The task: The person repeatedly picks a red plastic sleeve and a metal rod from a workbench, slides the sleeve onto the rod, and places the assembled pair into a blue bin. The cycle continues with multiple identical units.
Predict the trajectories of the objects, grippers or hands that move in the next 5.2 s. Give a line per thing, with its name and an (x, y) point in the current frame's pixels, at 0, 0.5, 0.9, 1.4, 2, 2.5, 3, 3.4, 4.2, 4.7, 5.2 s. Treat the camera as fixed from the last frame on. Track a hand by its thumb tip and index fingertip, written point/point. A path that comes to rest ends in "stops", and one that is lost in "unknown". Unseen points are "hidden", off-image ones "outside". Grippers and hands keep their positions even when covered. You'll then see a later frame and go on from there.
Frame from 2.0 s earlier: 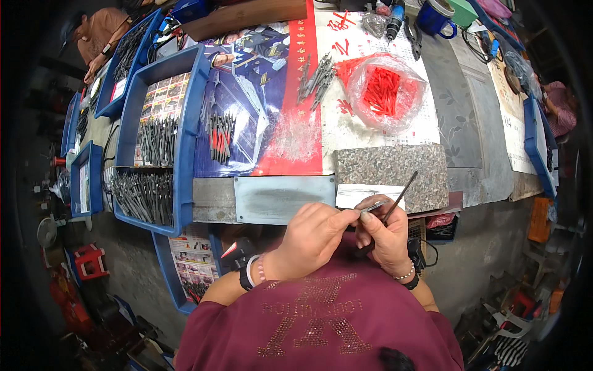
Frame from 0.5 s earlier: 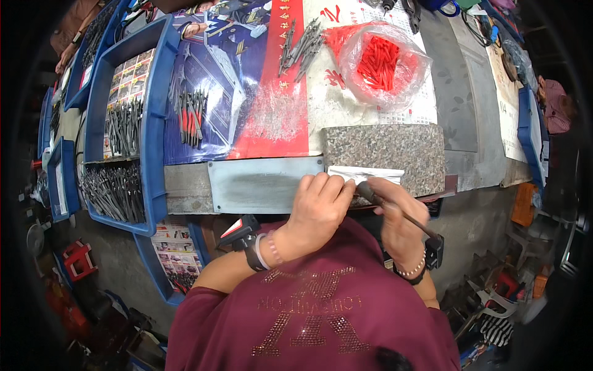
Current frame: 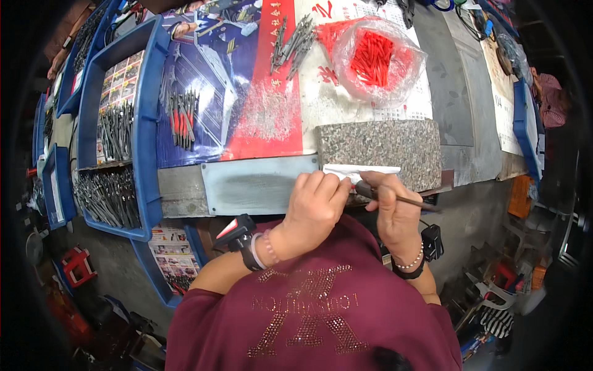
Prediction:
black-handled screwdriver: (389, 197) (429, 228) (439, 214) (393, 198) (362, 206) (379, 210) (385, 208) (402, 190) (364, 187) (363, 185) (351, 189)
metal rod with red sleeve: (352, 190) (359, 185) (356, 181) (352, 191) (350, 186) (360, 200) (356, 211) (351, 209) (321, 199) (187, 118) (184, 118)
left hand: (340, 196)/(348, 181) (336, 195)/(347, 181) (335, 189)/(343, 177) (339, 213)/(342, 182) (336, 208)/(345, 177) (349, 223)/(356, 182) (348, 219)/(356, 190) (325, 228)/(331, 202) (302, 209)/(317, 194) (178, 123)/(177, 113) (192, 124)/(174, 115)
right hand: (382, 181)/(368, 174) (438, 214)/(417, 201) (439, 199)/(418, 196) (357, 198)/(357, 188) (335, 190)/(346, 185) (347, 201)/(355, 201) (363, 204)/(353, 203) (390, 183)/(378, 189) (347, 180)/(333, 172) (337, 188)/(333, 186) (327, 198)/(326, 195)

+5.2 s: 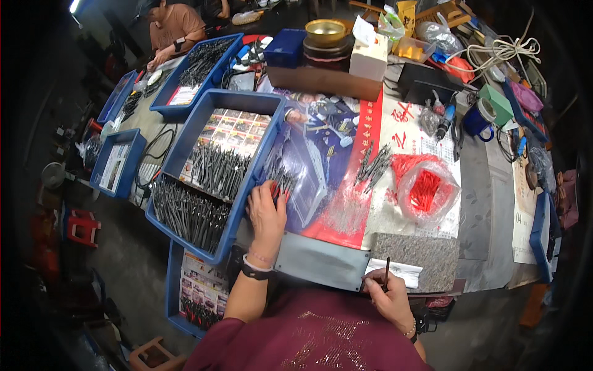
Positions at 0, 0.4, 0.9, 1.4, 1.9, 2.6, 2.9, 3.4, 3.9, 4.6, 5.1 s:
black-handled screwdriver: (385, 280) (380, 283) (386, 290) (390, 288) (411, 266) (415, 192) (409, 193) (434, 243) (396, 277) (398, 288) (391, 301)
dark metal rod: hidden hidden hidden (359, 164) (373, 264) (338, 274) (336, 275) (347, 282) (360, 288) stops
red plastic sleeve: hidden hidden hidden hidden hidden hidden hidden (408, 241) (374, 289) (366, 276) (362, 278)
left hand: (281, 195)/(270, 182) (278, 196)/(268, 179) (359, 159)/(357, 154) (356, 167)/(350, 165) (375, 268)/(377, 264) (323, 267)/(330, 264) (324, 267)/(330, 264) (342, 267)/(348, 260) (369, 277)/(374, 275) (355, 263)/(366, 262) (355, 266)/(366, 264)
right hand: (367, 282)/(366, 280) (362, 285)/(362, 281) (371, 292)/(370, 286) (377, 292)/(377, 283) (394, 261)/(393, 258) (417, 202)/(417, 198) (411, 203)/(414, 201) (409, 250)/(410, 243) (377, 283)/(372, 265) (374, 286)/(369, 278) (369, 290)/(370, 281)

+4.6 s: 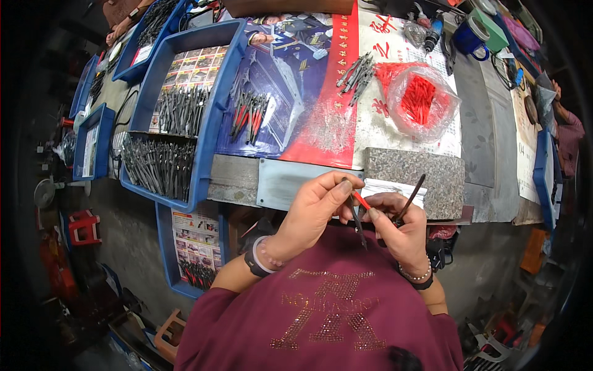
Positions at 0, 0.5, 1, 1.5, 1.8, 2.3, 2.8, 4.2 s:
black-handled screwdriver: (402, 214) (396, 231) (393, 238) (388, 258) (445, 241) (441, 239) (421, 237) (444, 238)
dark metal rod: (356, 218) (357, 215) (358, 213) (369, 230) (391, 219) (386, 199) (373, 197) (386, 202)
red plastic sleeve: (362, 201) (357, 203) (358, 203) (369, 230) (389, 218) (385, 199) (375, 197) (384, 202)
left hand: (346, 184)/(360, 184) (347, 188)/(360, 186) (346, 188)/(361, 188) (364, 220)/(368, 219) (374, 215)/(375, 210) (371, 199)/(377, 195) (359, 198)/(362, 193) (359, 200)/(362, 195)
right hand: (373, 213)/(366, 203) (368, 218)/(367, 206) (369, 223)/(367, 211) (378, 241)/(376, 229) (430, 226)/(426, 217) (422, 217)/(417, 202) (382, 201)/(384, 193) (417, 210)/(413, 203)

